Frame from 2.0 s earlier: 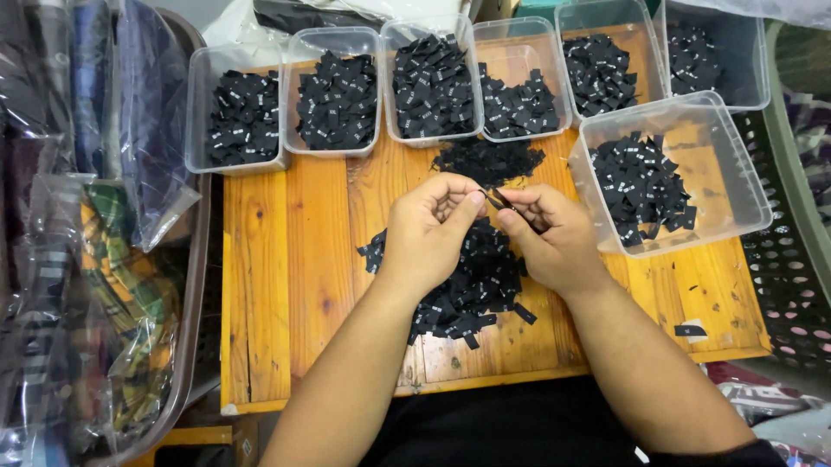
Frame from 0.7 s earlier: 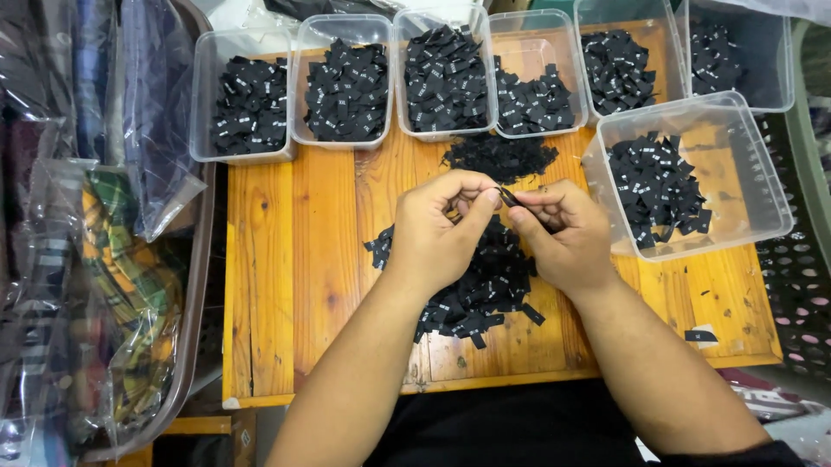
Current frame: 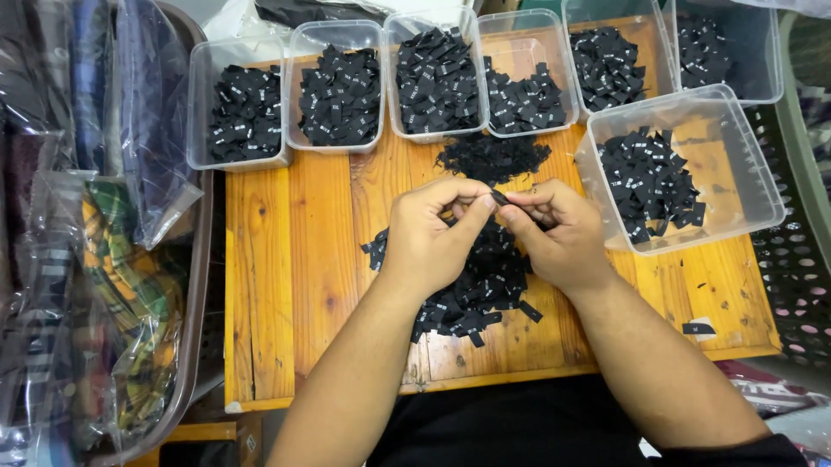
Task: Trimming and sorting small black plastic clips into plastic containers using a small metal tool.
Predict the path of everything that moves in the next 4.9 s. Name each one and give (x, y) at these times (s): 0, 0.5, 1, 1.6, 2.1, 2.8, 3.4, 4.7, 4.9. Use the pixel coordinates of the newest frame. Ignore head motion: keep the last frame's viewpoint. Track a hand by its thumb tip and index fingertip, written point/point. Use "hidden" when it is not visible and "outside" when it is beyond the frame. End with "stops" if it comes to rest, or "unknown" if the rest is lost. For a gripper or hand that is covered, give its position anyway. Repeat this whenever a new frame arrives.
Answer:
small black metal thread snips: (512, 205) (512, 200) (518, 190) (517, 197) (515, 198) (511, 199) (513, 204) (531, 189) (531, 193)
left hand: (488, 197)/(496, 199) (489, 195)/(497, 195) (480, 192)/(485, 185) (492, 190)/(487, 166) (484, 190)/(489, 170) (488, 189)/(491, 184) (494, 194)/(499, 190) (477, 193)/(495, 181) (473, 198)/(496, 183)
right hand: (509, 208)/(511, 197) (513, 204)/(515, 194) (523, 191)/(523, 175) (520, 198)/(519, 181) (518, 196)/(515, 179) (508, 203)/(505, 188) (513, 202)/(509, 191) (515, 190)/(514, 176) (510, 188)/(508, 180)

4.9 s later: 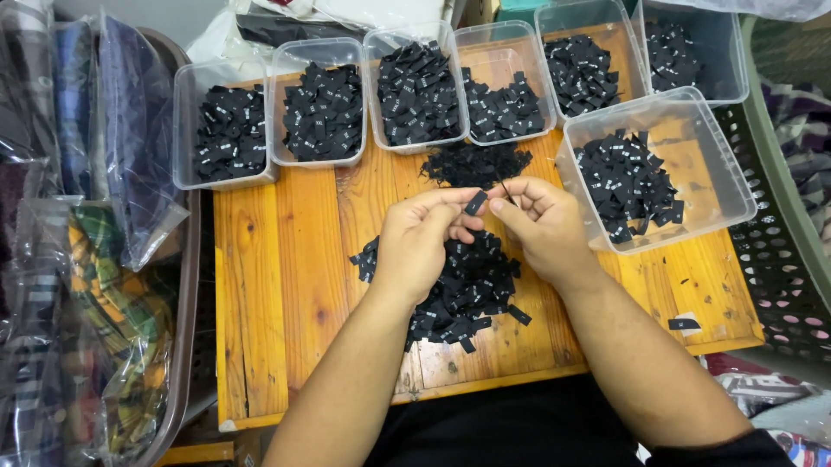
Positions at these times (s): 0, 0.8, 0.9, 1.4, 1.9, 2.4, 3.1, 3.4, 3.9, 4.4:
small black metal thread snips: (512, 200) (659, 142) (656, 139) (661, 142) (533, 196) (496, 206) (498, 212) (512, 199) (507, 205) (512, 192)
small black label: hidden hidden hidden hidden hidden hidden (461, 221) (467, 207) (467, 193) (459, 187)
left hand: (455, 207)/(477, 191) (424, 221)/(427, 207) (428, 228)/(430, 206) (411, 221)/(435, 210) (414, 225)/(420, 210) (425, 230)/(425, 229) (446, 226)/(451, 203) (458, 224)/(459, 205) (465, 199)/(462, 189) (452, 190)/(457, 182)
right hand: (491, 196)/(489, 188) (633, 143)/(646, 139) (628, 140)/(636, 140) (647, 140)/(637, 147) (512, 183)/(504, 168) (471, 199)/(464, 192) (467, 220)/(467, 213) (476, 211)/(475, 207) (471, 209)/(472, 204) (494, 193)/(484, 182)

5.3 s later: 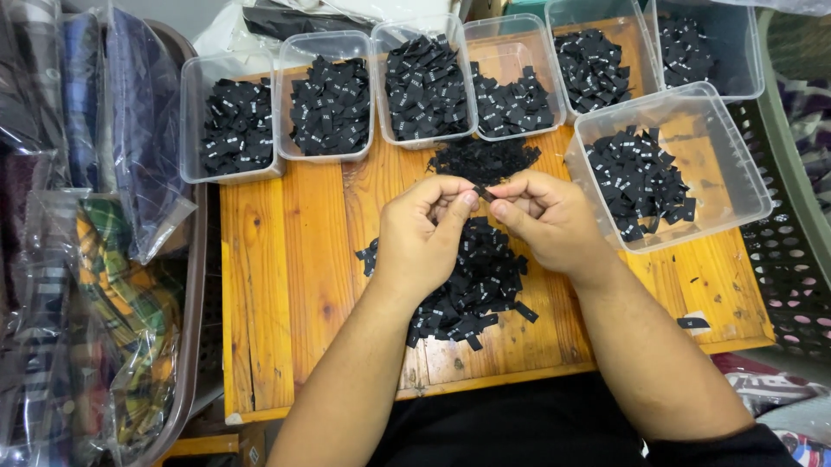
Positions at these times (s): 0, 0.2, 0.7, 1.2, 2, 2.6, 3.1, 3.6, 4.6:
small black metal thread snips: (509, 200) (510, 199) (510, 197) (513, 194) (517, 189) (518, 174) (514, 180) (513, 177) (517, 186)
left hand: (469, 191)/(478, 191) (470, 191)/(477, 193) (469, 191)/(475, 193) (463, 185)/(469, 176) (477, 197)/(470, 189) (439, 167)/(437, 151) (471, 188)/(471, 167) (475, 190)/(474, 181) (476, 189)/(476, 180)
right hand: (500, 205)/(495, 194) (500, 203)/(493, 194) (499, 198)/(491, 192) (505, 181)/(495, 174) (499, 192)/(499, 185) (496, 176)/(495, 176) (492, 183)/(492, 181) (491, 183)/(490, 184) (495, 191)/(492, 182)

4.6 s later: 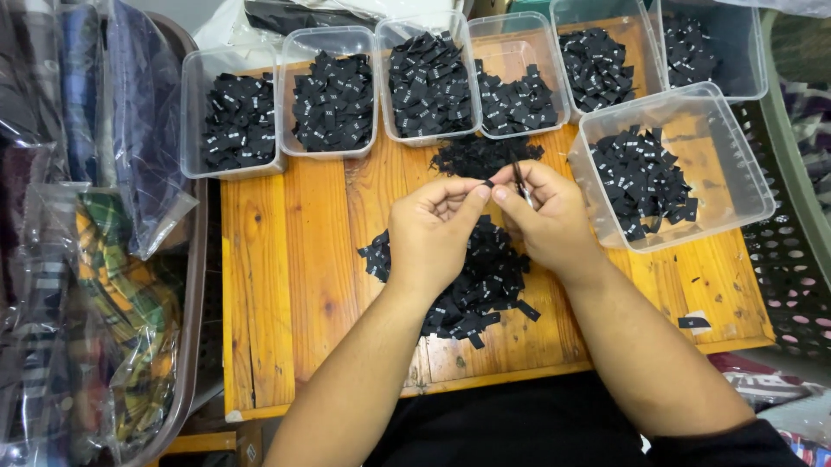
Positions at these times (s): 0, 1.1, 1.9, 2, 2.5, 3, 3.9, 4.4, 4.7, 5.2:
small black metal thread snips: (522, 185) (555, 169) (547, 169) (544, 173) (550, 182) (545, 187) (533, 191) (496, 193) (487, 195) (489, 195)
small black label: (488, 183) (506, 188) (489, 192) (494, 193) (504, 188) (496, 192) (488, 187) (466, 180) (471, 182) (476, 184)
left hand: (481, 187)/(482, 178) (499, 208)/(496, 178) (482, 197)/(479, 194) (488, 199)/(481, 204) (482, 195)/(490, 200) (489, 194)/(485, 184) (482, 195)/(483, 184) (461, 181)/(464, 176) (468, 181)/(470, 171) (468, 187)/(471, 176)
right hand: (500, 190)/(497, 181) (523, 179)/(518, 179) (523, 180)/(510, 180) (519, 184)/(505, 179) (515, 188)/(506, 186) (508, 192)/(500, 190) (500, 187)/(495, 182) (504, 192)/(478, 193) (483, 195)/(470, 204) (485, 191)/(475, 210)

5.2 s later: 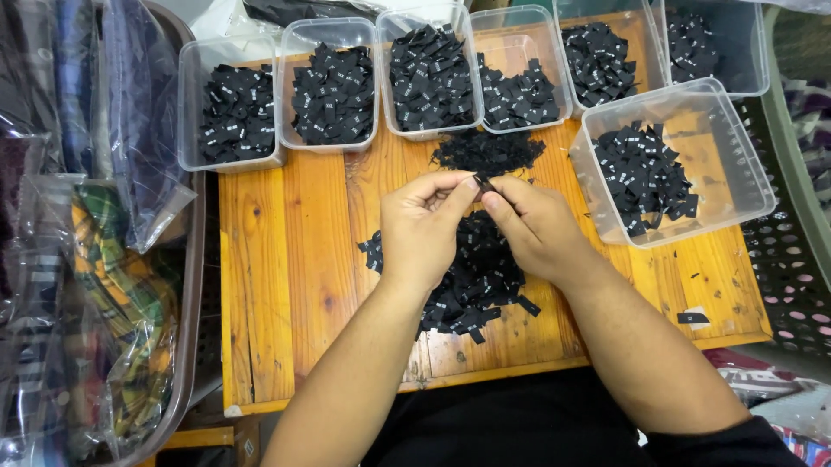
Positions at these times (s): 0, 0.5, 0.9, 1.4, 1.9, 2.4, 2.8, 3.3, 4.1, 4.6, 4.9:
small black metal thread snips: (491, 189) (490, 187) (502, 185) (515, 183) (527, 180) (519, 184) (513, 187) hidden hidden (510, 191) (517, 188)
small black label: (478, 179) (479, 181) (475, 183) (475, 187) (468, 175) (462, 166) (216, 143) hidden hidden hidden hidden
small black label: hidden hidden hidden hidden hidden hidden hidden hidden (407, 203) (465, 184) (478, 189)
left hand: (470, 182)/(473, 170) (471, 181)/(472, 172) (472, 178)/(472, 172) (473, 182)/(474, 177) (451, 179)/(465, 161) (458, 175)/(455, 156) (228, 132)/(230, 124) (357, 211)/(373, 201) (401, 222)/(404, 201) (465, 196)/(464, 166) (478, 201)/(477, 173)
right hand: (487, 186)/(476, 205) (489, 187)/(481, 210) (479, 178)/(471, 205) (485, 183)/(476, 215) (529, 156)/(497, 162) (525, 163)/(501, 161) (515, 169)/(494, 162) (501, 186)/(496, 182) (510, 184)/(507, 170) (476, 194)/(476, 173) (487, 189)/(488, 181)

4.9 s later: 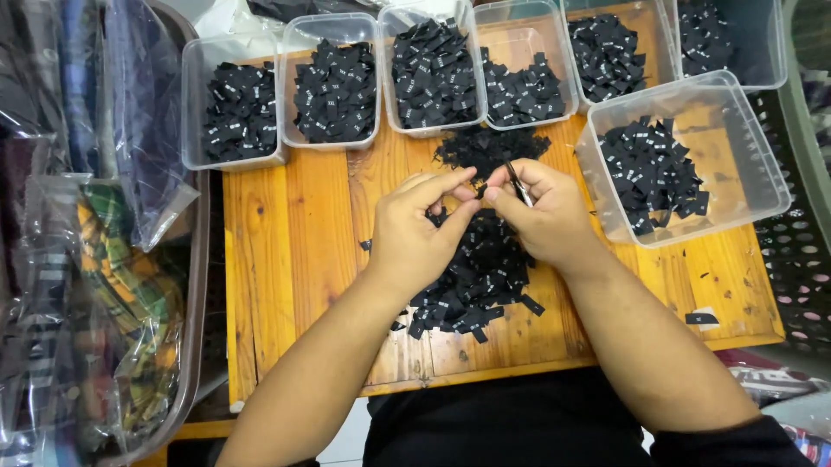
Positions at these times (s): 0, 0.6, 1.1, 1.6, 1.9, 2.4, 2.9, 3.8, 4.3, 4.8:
small black metal thread snips: (519, 187) hidden hidden hidden hidden hidden hidden hidden (480, 179) (477, 184)
small black label: (479, 188) (467, 176) (479, 181) (477, 184) (478, 183) (476, 180) (467, 177) (459, 178) stops
left hand: (479, 201)/(477, 172) (460, 180)/(463, 172) (463, 179)/(468, 182) (463, 181)/(465, 184) (465, 183)/(467, 184) (464, 183)/(468, 182) (459, 180)/(464, 174) (450, 178)/(454, 170) (458, 185)/(450, 170) (446, 178)/(447, 167)
right hand: (489, 188)/(490, 179) (510, 182)/(504, 172) (500, 191)/(497, 181) (495, 195)/(493, 185) (497, 195)/(493, 183) (492, 192)/(491, 184) (501, 181)/(500, 168) (504, 171)/(494, 157) (492, 180)/(479, 166) (484, 192)/(478, 174)

